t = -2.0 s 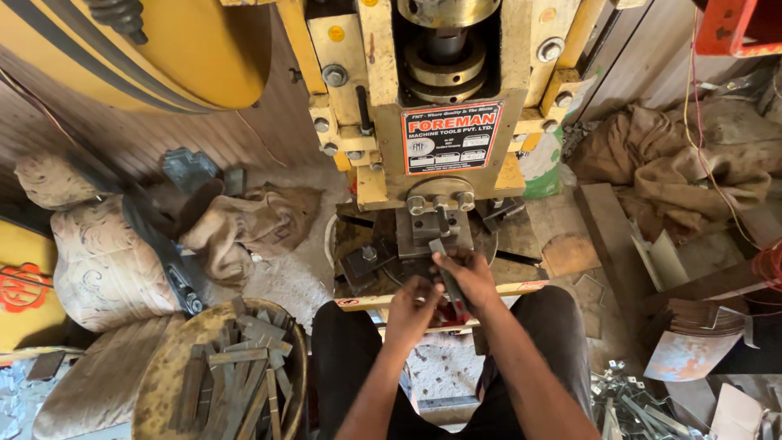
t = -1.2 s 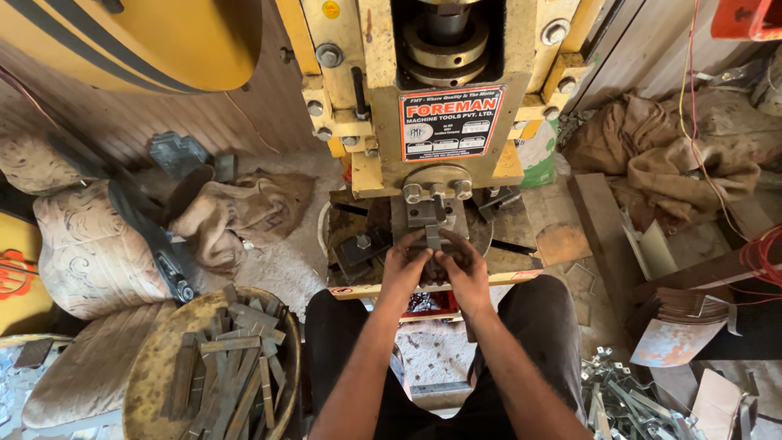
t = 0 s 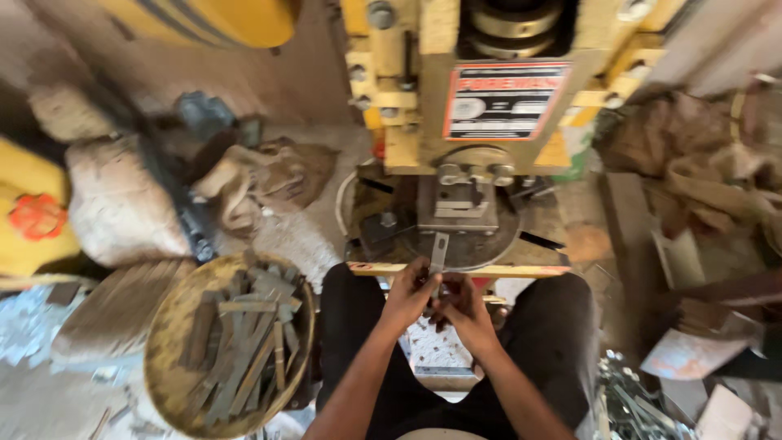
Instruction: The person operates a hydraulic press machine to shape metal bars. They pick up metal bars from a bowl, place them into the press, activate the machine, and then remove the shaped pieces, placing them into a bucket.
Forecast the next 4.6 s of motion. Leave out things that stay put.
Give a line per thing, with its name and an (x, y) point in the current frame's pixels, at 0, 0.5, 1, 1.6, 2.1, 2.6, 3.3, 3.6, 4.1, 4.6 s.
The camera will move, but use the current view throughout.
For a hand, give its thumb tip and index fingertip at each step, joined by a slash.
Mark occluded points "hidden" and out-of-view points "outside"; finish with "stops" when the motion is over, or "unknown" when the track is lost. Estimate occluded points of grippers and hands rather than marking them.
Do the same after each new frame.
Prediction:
flat grey metal bar: hidden hidden hidden (372, 300) (467, 265) (461, 246) (463, 243) (464, 246) (464, 245) (489, 282)
left hand: (440, 277)/(441, 274) (186, 376)/(228, 348) (253, 311)/(245, 295) (364, 289)/(390, 277) (466, 281)/(463, 266) (461, 235)/(458, 231) (465, 237)/(463, 232) (464, 236)/(462, 231) (465, 234)/(465, 229) (435, 266)/(475, 288)
right hand: (441, 300)/(445, 276) (417, 320)/(410, 312) (432, 320)/(425, 311) (439, 313)/(431, 308) (476, 298)/(479, 288) (467, 263)/(475, 239) (465, 266)/(474, 239) (466, 264)/(473, 241) (468, 256)/(473, 241) (496, 271)/(491, 270)

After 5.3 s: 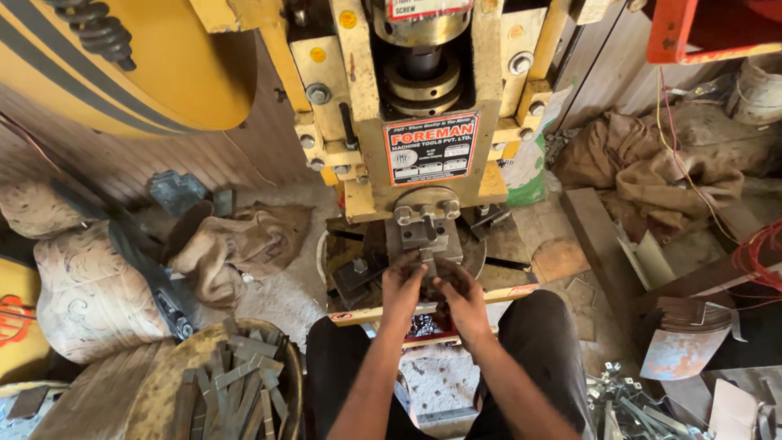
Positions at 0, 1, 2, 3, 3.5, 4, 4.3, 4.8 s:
flat grey metal bar: (430, 274) (426, 272) (323, 355) hidden hidden hidden hidden hidden
flat grey metal bar: hidden hidden hidden hidden (387, 325) (432, 282) (427, 273) (428, 274)
left hand: (424, 268)/(424, 255) (423, 268)/(422, 259) (313, 372)/(314, 357) outside (394, 340)/(391, 329) (433, 296)/(431, 290) (423, 263)/(425, 259) (425, 261)/(427, 261)
right hand: (438, 280)/(437, 263) (432, 282)/(431, 262) (402, 347)/(396, 341) (403, 352)/(397, 349) (411, 347)/(405, 327) (444, 309)/(445, 287) (434, 282)/(433, 263) (436, 279)/(435, 262)

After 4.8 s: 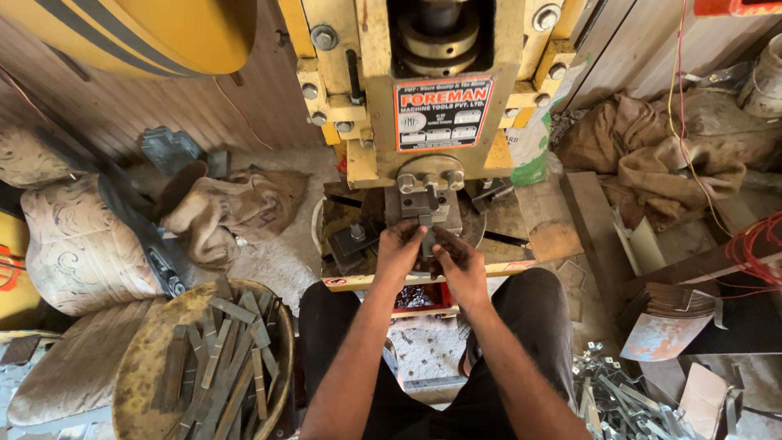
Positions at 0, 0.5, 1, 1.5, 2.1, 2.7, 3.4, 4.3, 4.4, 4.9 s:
flat grey metal bar: (428, 241) (429, 238) (441, 264) (427, 235) (426, 235) (414, 242) outside hidden hidden hidden
flat grey metal bar: hidden hidden hidden hidden hidden hidden hidden (241, 329) (303, 314) (428, 264)
left hand: (425, 228)/(427, 228) (425, 230)/(424, 225) (412, 255)/(431, 265) (424, 229)/(422, 219) (422, 230)/(422, 223) (411, 246)/(411, 244) (151, 412)/(211, 356) (253, 331)/(252, 340) (308, 323)/(304, 319) (428, 276)/(421, 257)
right hand: (436, 247)/(435, 229) (431, 247)/(431, 242) (442, 242)/(438, 242) (440, 234)/(436, 226) (435, 238)/(431, 222) (424, 250)/(418, 244) (354, 348)/(346, 344) (393, 345)/(387, 335) (403, 339)/(395, 329) (442, 298)/(446, 276)

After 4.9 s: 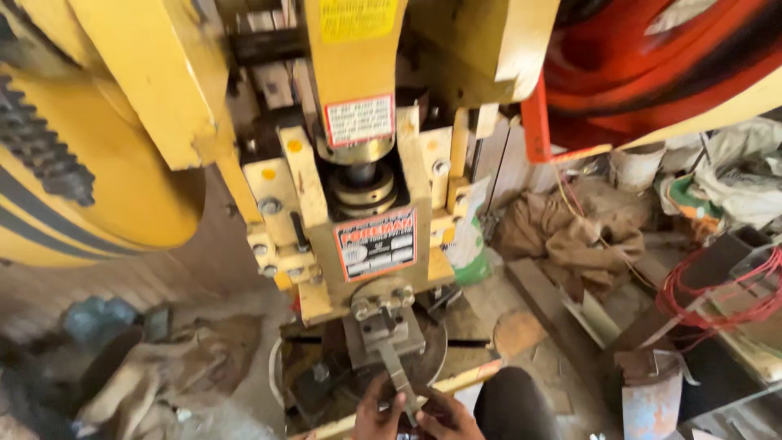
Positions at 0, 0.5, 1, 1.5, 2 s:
flat grey metal bar: (400, 380) (403, 353) (393, 360) (393, 361) (399, 373)
left hand: (401, 394)/(391, 374) (401, 359)/(399, 350) (390, 348)/(392, 343) (389, 349)/(392, 346) (392, 358)/(391, 353)
right hand: (421, 417)/(420, 390) (413, 378)/(412, 366) (400, 371)/(399, 346) (400, 372)/(398, 348) (404, 378)/(403, 376)

